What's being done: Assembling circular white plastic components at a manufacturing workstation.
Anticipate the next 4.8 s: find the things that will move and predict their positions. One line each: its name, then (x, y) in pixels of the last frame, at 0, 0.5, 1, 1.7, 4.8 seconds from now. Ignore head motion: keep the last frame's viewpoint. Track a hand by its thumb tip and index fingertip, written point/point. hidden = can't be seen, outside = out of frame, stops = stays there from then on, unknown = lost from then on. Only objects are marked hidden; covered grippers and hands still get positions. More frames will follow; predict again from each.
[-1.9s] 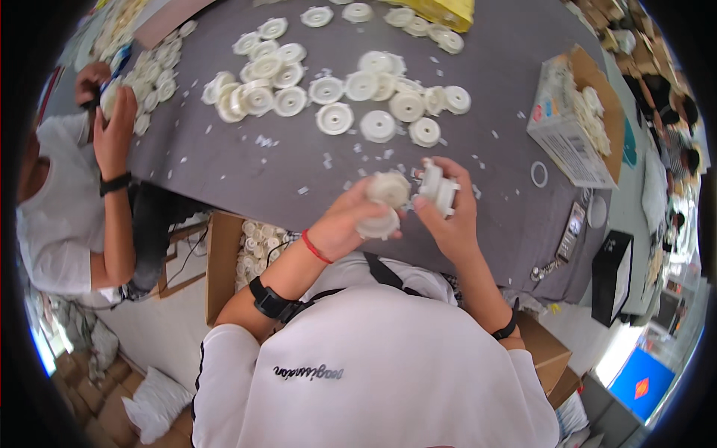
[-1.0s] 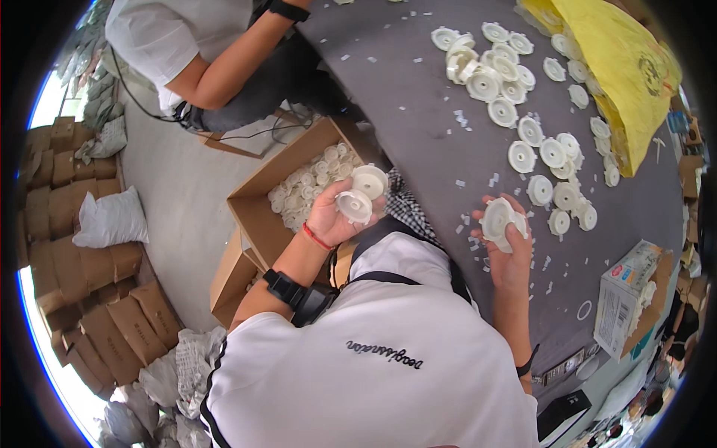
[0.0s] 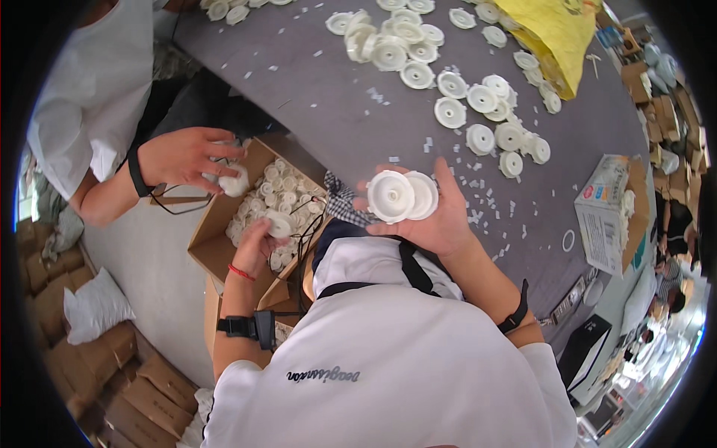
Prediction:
white plastic disc: (278, 225) (376, 232) (487, 304) (462, 328) hidden
left hand: (259, 216)/(271, 215) (354, 223)/(374, 227) (485, 237)/(492, 221) (467, 236)/(479, 229) (465, 191)/(471, 173)
right hand: (444, 155)/(379, 167) (393, 216)/(380, 189) (499, 310)/(495, 297) (464, 338)/(465, 328) outside

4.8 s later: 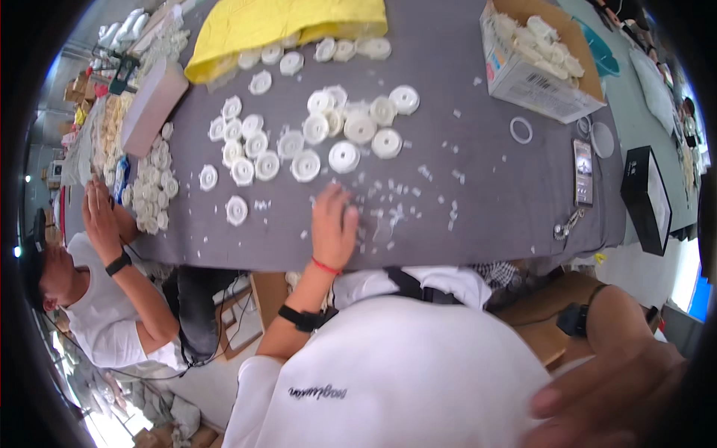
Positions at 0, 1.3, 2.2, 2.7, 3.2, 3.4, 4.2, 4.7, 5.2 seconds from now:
small translucent plastic scraps: (390, 207) (358, 225) (334, 247) (333, 259) (358, 268) (360, 270) hidden hidden hidden
left hand: (348, 215)/(341, 197) (350, 186)/(345, 162) (284, 247)/(303, 212) (344, 258)/(369, 255) (348, 254)/(369, 251) (347, 253)/(364, 252) (295, 240)/(309, 233) (234, 273)/(228, 257) (289, 18)/(268, 14)
right hand: (604, 394)/(607, 400) (365, 177)/(370, 151) (330, 216)/(324, 213) (324, 237)/(328, 250) (321, 238)/(323, 259) (320, 263)/(330, 274) (394, 256)/(376, 259) (415, 172)/(411, 158) (406, 62)/(409, 57)

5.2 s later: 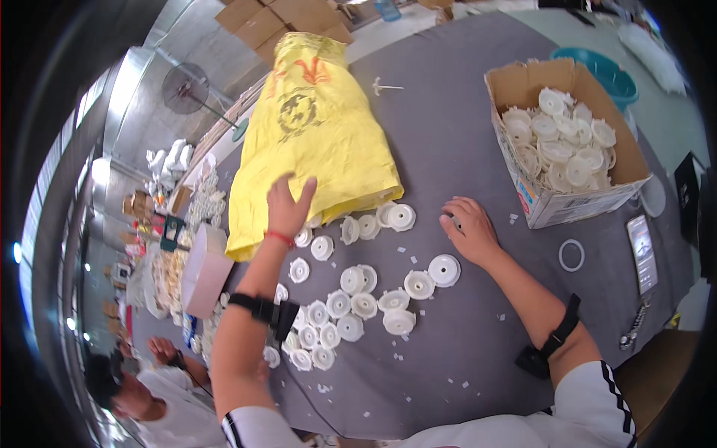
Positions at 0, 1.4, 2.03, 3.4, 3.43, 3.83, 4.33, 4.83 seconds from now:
yellow woven sack: (305, 140) (316, 117) (329, 122) (328, 168) (329, 169) (331, 166) (330, 165) (331, 171)
left hand: (313, 182)/(290, 175) (331, 295)/(326, 292) (319, 276)/(213, 225) (385, 219)/(383, 191) (386, 218)/(385, 190) (400, 210)/(403, 183) (416, 197)/(425, 171) (425, 185)/(438, 161)
right hand: (449, 215)/(451, 206) (382, 240)/(392, 196) (286, 225)/(289, 235) (420, 267)/(419, 264) (419, 266)/(419, 263) (423, 268)/(421, 263) (428, 274)/(428, 271) (438, 279)/(436, 267)

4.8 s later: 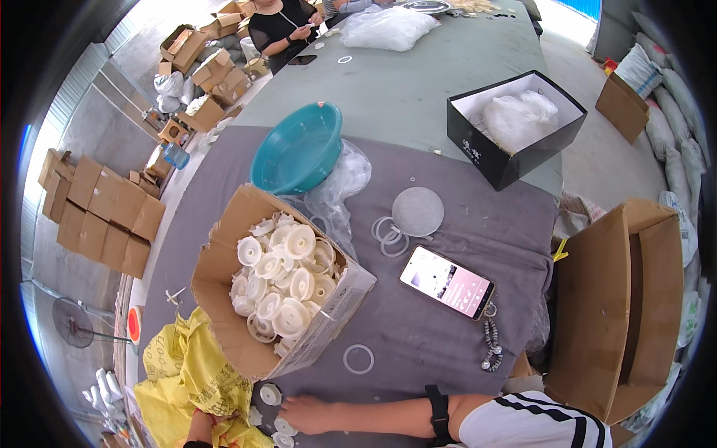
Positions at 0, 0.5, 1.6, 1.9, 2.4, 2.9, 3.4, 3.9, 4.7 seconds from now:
yellow woven sack: (193, 383) (198, 378) (98, 418) (103, 425) (111, 415) (97, 411) (115, 409) (139, 390) (113, 411)
left hand: (255, 346)/(250, 320) (246, 379)/(239, 354) unknown
right hand: (297, 423)/(289, 416) (296, 419)/(291, 412) (287, 411)/(283, 407) (285, 411)/(285, 409) (287, 405)/(288, 404) (282, 408)/(284, 407) (286, 403)/(288, 402) stops

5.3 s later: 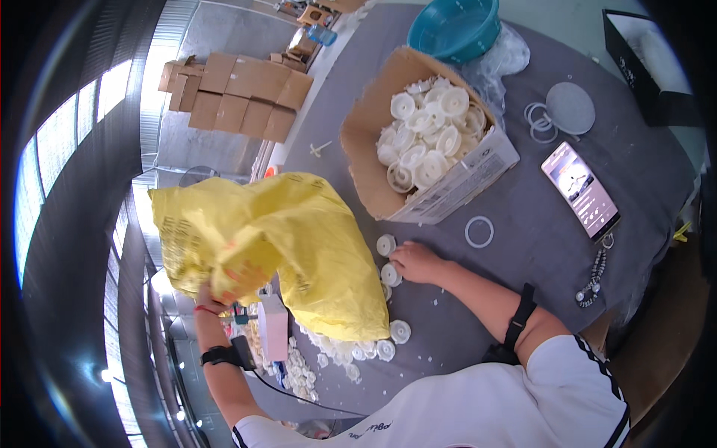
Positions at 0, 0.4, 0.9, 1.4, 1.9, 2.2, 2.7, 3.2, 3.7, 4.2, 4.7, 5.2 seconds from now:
yellow woven sack: (274, 246) (218, 274) (195, 232) (197, 268) (218, 286) (191, 379) (203, 343) hidden hidden hidden hidden hidden
left hand: (212, 270)/(224, 265) (102, 258)/(106, 252) (92, 275)/(94, 274) (89, 294)/(82, 295) (110, 324)/(110, 316) (50, 283)/(54, 274) (34, 248)/(50, 252) unknown
right hand: (394, 265)/(395, 265) (393, 265)/(395, 265) (397, 263)/(399, 265) (395, 265)/(397, 267) (383, 273)/(382, 222) (300, 336)/(300, 275) (273, 360)/(277, 262) (377, 423)/(276, 308) unknown

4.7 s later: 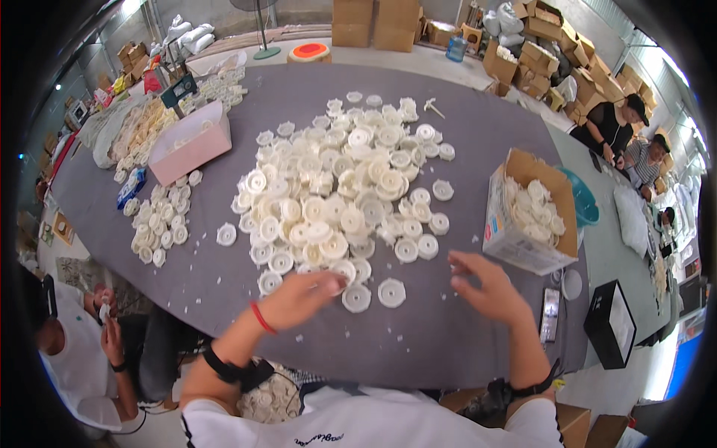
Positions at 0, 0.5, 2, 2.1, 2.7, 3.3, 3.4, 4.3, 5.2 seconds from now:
black-and-white checkered cloth: hidden hidden (372, 384) (372, 383) (384, 421) (354, 412) (369, 413) (383, 403) (383, 403)
few white plastic discs: hidden hidden hidden hidden (326, 312) (326, 312) (326, 312) (379, 299) (391, 311)
left hand: (336, 287)/(343, 282) (406, 92)/(393, 91) (320, 393)/(320, 385) (319, 391)/(319, 382) (285, 436)/(290, 431) (252, 423)/(249, 420) (263, 386)/(260, 384) (370, 299)/(365, 270) (361, 294)/(382, 289)
right hand: (457, 281)/(455, 254) (435, 147)/(452, 139) (422, 394)/(423, 385) (427, 388)/(430, 378) (491, 436)/(492, 426) (448, 431)/(450, 430) (458, 422)/(459, 421) (404, 306)/(415, 275) (371, 324)/(387, 294)

